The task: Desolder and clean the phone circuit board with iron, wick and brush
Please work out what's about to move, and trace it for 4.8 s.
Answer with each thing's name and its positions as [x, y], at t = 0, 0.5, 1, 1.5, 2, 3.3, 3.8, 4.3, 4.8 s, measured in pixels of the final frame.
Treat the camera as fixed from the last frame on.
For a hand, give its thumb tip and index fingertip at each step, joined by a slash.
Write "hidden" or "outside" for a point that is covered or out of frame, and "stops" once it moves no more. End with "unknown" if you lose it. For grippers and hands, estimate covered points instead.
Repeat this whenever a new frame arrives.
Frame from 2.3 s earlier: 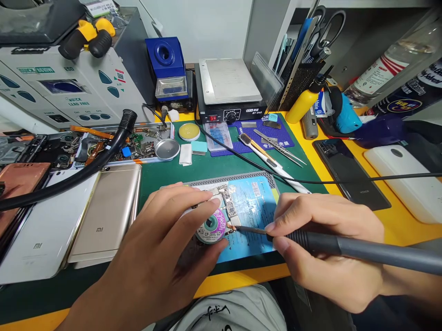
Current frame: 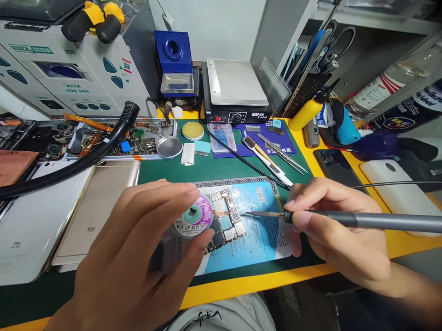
gray soldering iron: [345, 219] [311, 171] [329, 203] [334, 214] [335, 223] [332, 222] [337, 224] [341, 217] [342, 201]
round desoldering wick spool: [193, 214] [191, 228] [215, 233] [216, 237] [215, 237] [215, 233] [216, 232] [215, 232] [209, 230]
left hand: [194, 225]/[203, 199] [194, 237]/[198, 207] [217, 237]/[223, 217] [216, 247]/[228, 222] [212, 247]/[224, 218] [215, 243]/[231, 216] [218, 236]/[228, 214] [218, 234]/[226, 214] [210, 233]/[214, 213]
right hand: [285, 211]/[294, 215] [278, 185]/[275, 191] [282, 213]/[283, 214] [279, 224]/[277, 226] [276, 232]/[275, 231] [277, 227]/[274, 228] [280, 229]/[278, 232] [278, 219]/[277, 221] [287, 203]/[291, 207]

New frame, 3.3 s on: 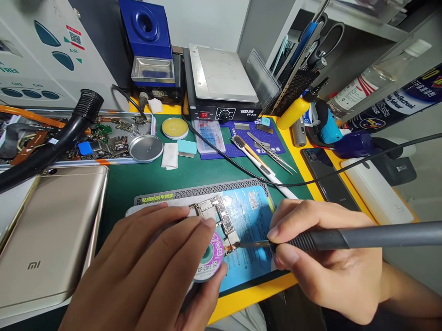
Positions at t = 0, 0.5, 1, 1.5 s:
gray soldering iron: [338, 239] [343, 241] [348, 234] [346, 214]
left hand: [205, 262]/[223, 232] [209, 255]/[220, 230] [209, 252]/[217, 230] [199, 252]/[203, 230]
right hand: [275, 242]/[274, 249] [278, 243]/[279, 253] [276, 233]/[278, 241] [286, 215]/[290, 220]

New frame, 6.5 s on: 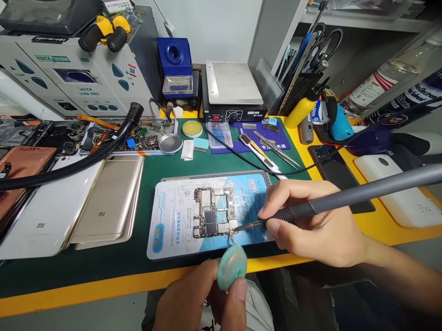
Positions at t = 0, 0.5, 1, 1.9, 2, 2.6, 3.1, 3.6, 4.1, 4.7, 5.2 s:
gray soldering iron: [328, 202] [329, 205] [328, 205] [328, 219] [328, 217] [327, 217] [325, 218] [324, 220] [325, 217] [326, 221] [325, 215]

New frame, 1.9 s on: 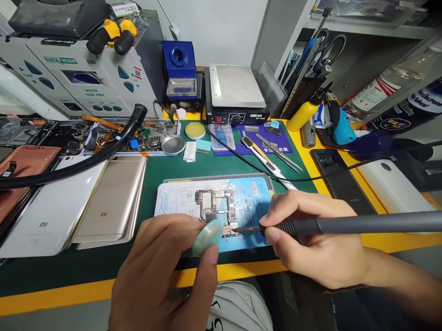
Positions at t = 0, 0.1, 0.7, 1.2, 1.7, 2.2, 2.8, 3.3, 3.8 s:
left hand: [201, 246]/[211, 240] [202, 247]/[212, 241] [202, 247]/[211, 245] stops

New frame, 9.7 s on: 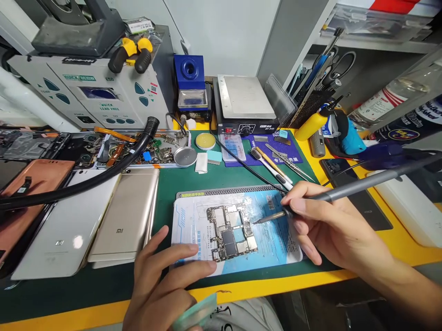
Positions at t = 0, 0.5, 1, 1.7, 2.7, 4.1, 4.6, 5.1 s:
gray soldering iron: [335, 194] [333, 200] [347, 194] [368, 192] [354, 178] [342, 209] [335, 218] [332, 221]
round desoldering wick spool: [195, 314] [193, 317] [197, 317] [171, 273] [185, 254] hidden hidden [225, 227]
left hand: [185, 295]/[195, 324] [187, 305]/[195, 321] [192, 306]/[201, 324] [159, 278]/[167, 261] [181, 283]/[184, 243] unknown
right hand: [291, 201]/[287, 207] [292, 205]/[288, 211] [291, 202]/[295, 209] [303, 193]/[305, 200] [297, 172]/[285, 180] [278, 214]/[289, 213] [271, 221]/[279, 219] [275, 213]/[281, 223]

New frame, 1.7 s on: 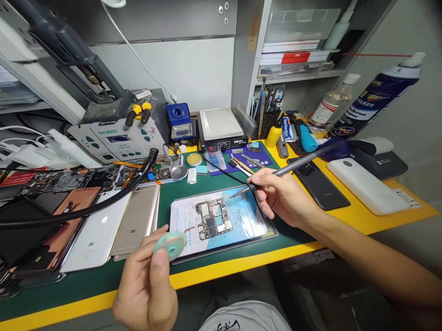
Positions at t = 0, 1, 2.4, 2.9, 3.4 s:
gray soldering iron: [285, 171] [287, 165] [272, 185] [272, 192] [269, 194]
round desoldering wick spool: [169, 246] [174, 223] hidden hidden [210, 218]
left hand: [161, 248]/[166, 240] [170, 231]/[176, 223] unknown
right hand: [249, 179]/[256, 185] [252, 168]/[248, 176] [237, 197]/[248, 197] [236, 204]/[243, 202] [239, 198]/[243, 204]

